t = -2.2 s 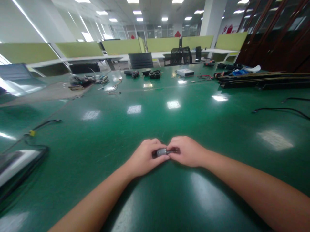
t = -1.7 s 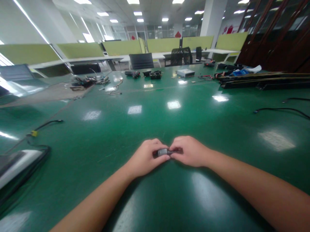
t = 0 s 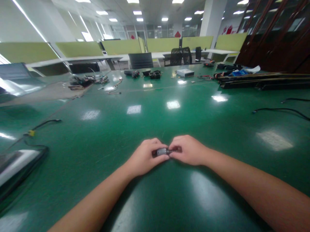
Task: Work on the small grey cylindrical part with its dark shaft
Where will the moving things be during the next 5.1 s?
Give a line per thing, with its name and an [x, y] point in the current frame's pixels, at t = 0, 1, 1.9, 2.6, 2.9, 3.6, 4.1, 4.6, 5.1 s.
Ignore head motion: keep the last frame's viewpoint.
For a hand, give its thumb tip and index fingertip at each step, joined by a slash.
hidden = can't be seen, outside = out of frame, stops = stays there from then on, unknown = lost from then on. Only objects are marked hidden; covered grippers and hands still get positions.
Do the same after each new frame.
black marker cap: [175, 150] [174, 151] [185, 150] [175, 152] [175, 151] [176, 152] [177, 151] [180, 150] [185, 150]
right hand: [171, 155]/[170, 154] [170, 156]/[168, 155] [182, 156]/[180, 155] [170, 157]/[170, 156] [171, 156]/[169, 155] [172, 157]/[169, 155] [173, 156]/[173, 154] [176, 156]/[176, 154] [183, 154]/[182, 153]

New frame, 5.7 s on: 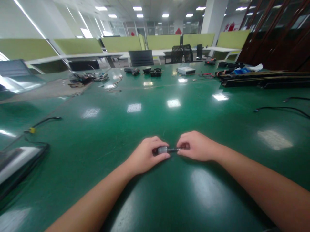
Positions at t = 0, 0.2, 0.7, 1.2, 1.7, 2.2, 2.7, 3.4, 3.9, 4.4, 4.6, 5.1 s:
black marker cap: [184, 148] [176, 150] [176, 149] [177, 149] [179, 149] [180, 149] [187, 146] [175, 148] [176, 147] [179, 147] [181, 147] [181, 148]
right hand: [178, 153]/[177, 151] [173, 155]/[171, 154] [172, 153]/[170, 153] [173, 153]/[170, 152] [175, 153]/[173, 152] [175, 154]/[175, 152] [184, 151]/[183, 151] [170, 153]/[169, 152] [172, 152]/[169, 150] [175, 152]/[172, 151] [178, 151]/[176, 151] [177, 153]/[177, 152]

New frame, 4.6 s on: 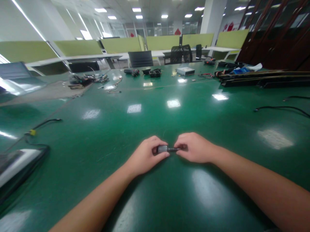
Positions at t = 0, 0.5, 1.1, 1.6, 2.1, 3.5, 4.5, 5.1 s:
black marker cap: [182, 148] [182, 149] [187, 146] [179, 149] [176, 149] [182, 148] [183, 148] [176, 149]
right hand: [178, 152]/[176, 152] [178, 154]/[178, 152] [184, 152]/[182, 151] [174, 153]/[173, 152] [172, 153]/[171, 153] [179, 153]/[177, 153] [178, 153]/[176, 152] [171, 153]/[169, 153]

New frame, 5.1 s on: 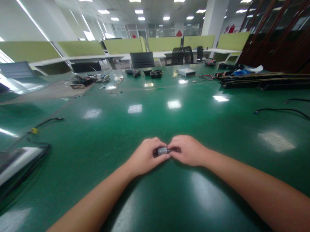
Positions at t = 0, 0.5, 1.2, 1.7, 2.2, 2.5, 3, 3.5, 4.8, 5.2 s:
black marker cap: [174, 150] [175, 150] [178, 151] [181, 150] [187, 146] [184, 147] [175, 149] [176, 149] [184, 149] [187, 145]
right hand: [170, 154]/[168, 153] [170, 155]/[168, 154] [174, 155]/[172, 154] [177, 155]/[175, 154] [185, 152]/[182, 151] [181, 153]/[179, 152] [170, 154]/[168, 153] [171, 154]/[168, 153] [181, 154]/[179, 153] [183, 150]/[183, 149]

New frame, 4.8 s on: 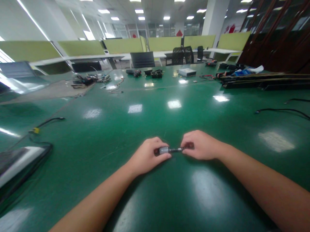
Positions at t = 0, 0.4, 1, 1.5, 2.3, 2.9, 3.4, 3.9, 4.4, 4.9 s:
black marker cap: [188, 147] [190, 143] [187, 145] [183, 146] [180, 146] [180, 147] [180, 147] [182, 147] [186, 148] [191, 144]
left hand: [171, 155]/[170, 151] [170, 157]/[169, 153] [172, 155]/[171, 151] [173, 155]/[173, 149] [173, 152]/[175, 146] [174, 152]/[175, 148] [174, 153]/[175, 148] [172, 153]/[174, 148] [172, 154]/[172, 148] [169, 155]/[170, 149]
right hand: [185, 152]/[183, 151] [187, 148]/[187, 147] [182, 152]/[179, 150] [177, 152]/[174, 150] [175, 150]/[172, 149] [175, 151]/[173, 150] [175, 152]/[173, 150] [178, 151]/[177, 151] [183, 152]/[181, 152] [191, 149]/[189, 149]

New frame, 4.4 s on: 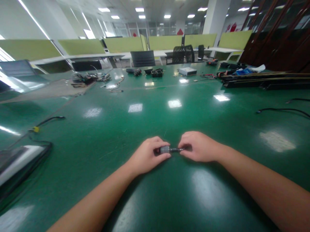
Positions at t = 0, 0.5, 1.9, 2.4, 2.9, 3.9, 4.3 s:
black marker cap: [185, 149] [191, 145] [178, 148] [178, 149] [180, 149] [191, 145] [186, 147]
right hand: [182, 153]/[180, 152] [190, 149]/[188, 150] [174, 151]/[171, 150] [173, 153]/[171, 152] [175, 153]/[173, 152] [189, 149]/[187, 149] [181, 153]/[179, 151]

